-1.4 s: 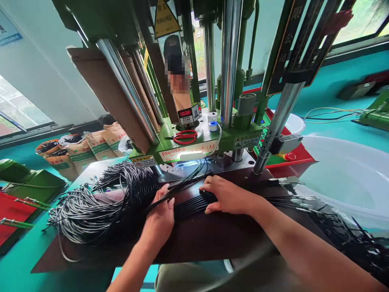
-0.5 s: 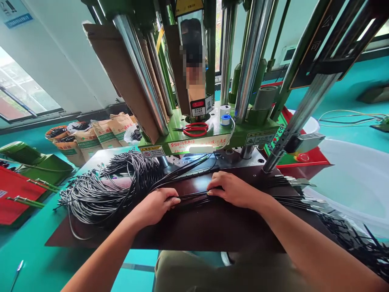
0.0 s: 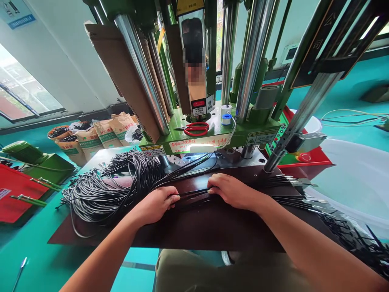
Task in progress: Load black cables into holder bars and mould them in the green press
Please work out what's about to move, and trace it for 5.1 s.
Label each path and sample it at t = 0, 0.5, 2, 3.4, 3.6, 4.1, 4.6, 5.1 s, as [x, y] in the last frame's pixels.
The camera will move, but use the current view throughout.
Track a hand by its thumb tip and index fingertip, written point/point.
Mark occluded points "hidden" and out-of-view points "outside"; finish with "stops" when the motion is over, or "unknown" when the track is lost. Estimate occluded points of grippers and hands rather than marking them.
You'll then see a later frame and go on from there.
metal holder bar: [191, 175] [191, 175] [191, 175] [257, 187] [271, 199] [267, 195] [269, 193] [276, 195]
bunch of black cables: [193, 194] [194, 196] [282, 259] [233, 240] [244, 238] [259, 234] [275, 240] [267, 243]
left hand: [181, 196]/[177, 206] [181, 209]/[179, 208] outside/[280, 260] [235, 205]/[231, 203] [238, 205]/[236, 204] [245, 207]/[241, 203] [263, 216]/[255, 213] [272, 218]/[256, 219]
right hand: [210, 190]/[210, 192] [210, 187]/[208, 190] [277, 203]/[261, 208] [275, 205]/[256, 186] [276, 216]/[263, 193] [270, 213]/[261, 193] [273, 208]/[264, 192] [287, 198]/[269, 189]

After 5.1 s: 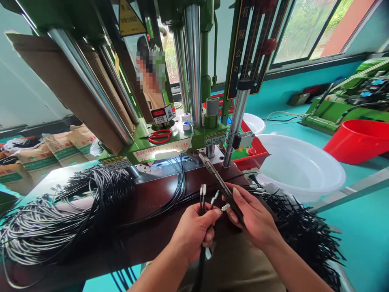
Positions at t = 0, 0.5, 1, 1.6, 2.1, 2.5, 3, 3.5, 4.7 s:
metal holder bar: [223, 188] [221, 188] [220, 191] [220, 192] [218, 193] [215, 191] [213, 192] [221, 196] [211, 197]
bunch of black cables: [204, 231] [205, 232] [206, 230] [208, 227] [196, 227] [199, 228] [200, 229] [196, 230] [199, 235]
left hand: [223, 209]/[215, 212] [223, 207]/[214, 212] [227, 205]/[219, 213] [224, 205]/[220, 211] [207, 195]/[206, 201] [217, 202]/[213, 208] [217, 201]/[212, 211] [208, 197]/[205, 199] [214, 198]/[210, 207]
right hand: [233, 189]/[224, 184] [231, 192]/[222, 185] [230, 194]/[221, 187] [228, 195]/[220, 188] [223, 193]/[218, 187] [223, 194]/[218, 187] [221, 195]/[216, 188] [226, 195]/[221, 188] [222, 201]/[215, 193]

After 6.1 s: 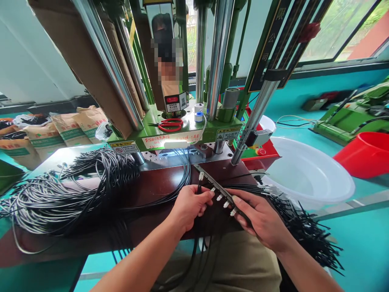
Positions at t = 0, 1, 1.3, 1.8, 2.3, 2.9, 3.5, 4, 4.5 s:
metal holder bar: [222, 193] [230, 194] [227, 194] [226, 195] [227, 194] [225, 197] [223, 197] [220, 197] [222, 174]
bunch of black cables: [205, 229] [210, 231] [209, 231] [209, 233] [209, 233] [210, 233] [209, 235] [207, 237] [211, 210]
left hand: [215, 193]/[210, 195] [214, 184]/[211, 190] [215, 185]/[209, 194] [214, 185]/[209, 194] [197, 188]/[198, 191] [205, 190]/[204, 198] [204, 190]/[203, 200] [204, 191]/[201, 202] [181, 154]/[180, 155]
right hand: [233, 197]/[223, 189] [240, 197]/[230, 189] [240, 198]/[229, 189] [237, 201]/[226, 192] [239, 199]/[229, 190] [237, 201]/[227, 192] [235, 203]/[224, 196] [231, 207]/[221, 200] [230, 180]/[227, 178]

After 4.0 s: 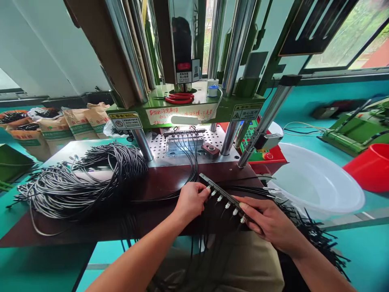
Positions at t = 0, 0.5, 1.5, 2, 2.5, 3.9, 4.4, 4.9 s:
metal holder bar: [226, 197] [228, 175] [225, 175] [224, 174] [224, 174] [224, 174] [224, 174] hidden
metal holder bar: [185, 132] [185, 132] [185, 132] [185, 132] [185, 132] hidden [177, 154] [174, 161]
bunch of black cables: [193, 176] [193, 176] [183, 174] [185, 173] [194, 171] [195, 167] hidden hidden
bunch of black cables: [213, 234] [218, 208] [217, 205] stops
left hand: [210, 189]/[208, 201] [189, 153]/[188, 154] [193, 157]/[192, 158] [193, 158]/[193, 160] [194, 160]/[197, 158] [194, 170]/[200, 175] unknown
right hand: [238, 206]/[227, 200] [237, 181]/[234, 179] unknown

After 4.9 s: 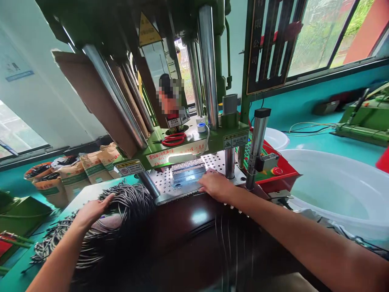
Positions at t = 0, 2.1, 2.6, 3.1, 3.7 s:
bunch of black cables: [236, 243] [199, 203] [197, 209] [200, 207] [200, 208]
right hand: [203, 189]/[205, 189] [194, 166]/[195, 164] [187, 175]/[190, 171] [198, 170]/[200, 167] [195, 172]/[197, 167]

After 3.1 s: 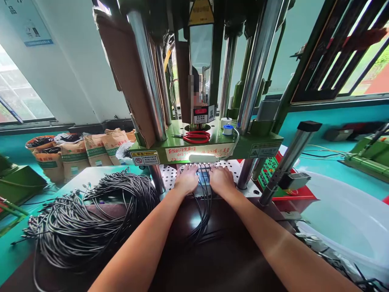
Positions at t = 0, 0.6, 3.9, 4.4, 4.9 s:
bunch of black cables: [205, 211] [205, 212] [204, 225] stops
bunch of black cables: hidden hidden [230, 232] [269, 262] [297, 291]
left hand: [195, 176]/[198, 168] [206, 175]/[208, 167] unknown
right hand: [209, 172]/[211, 170] [205, 174]/[208, 169] [282, 268]/[255, 237] [307, 276]/[278, 264] [293, 269]/[275, 259]

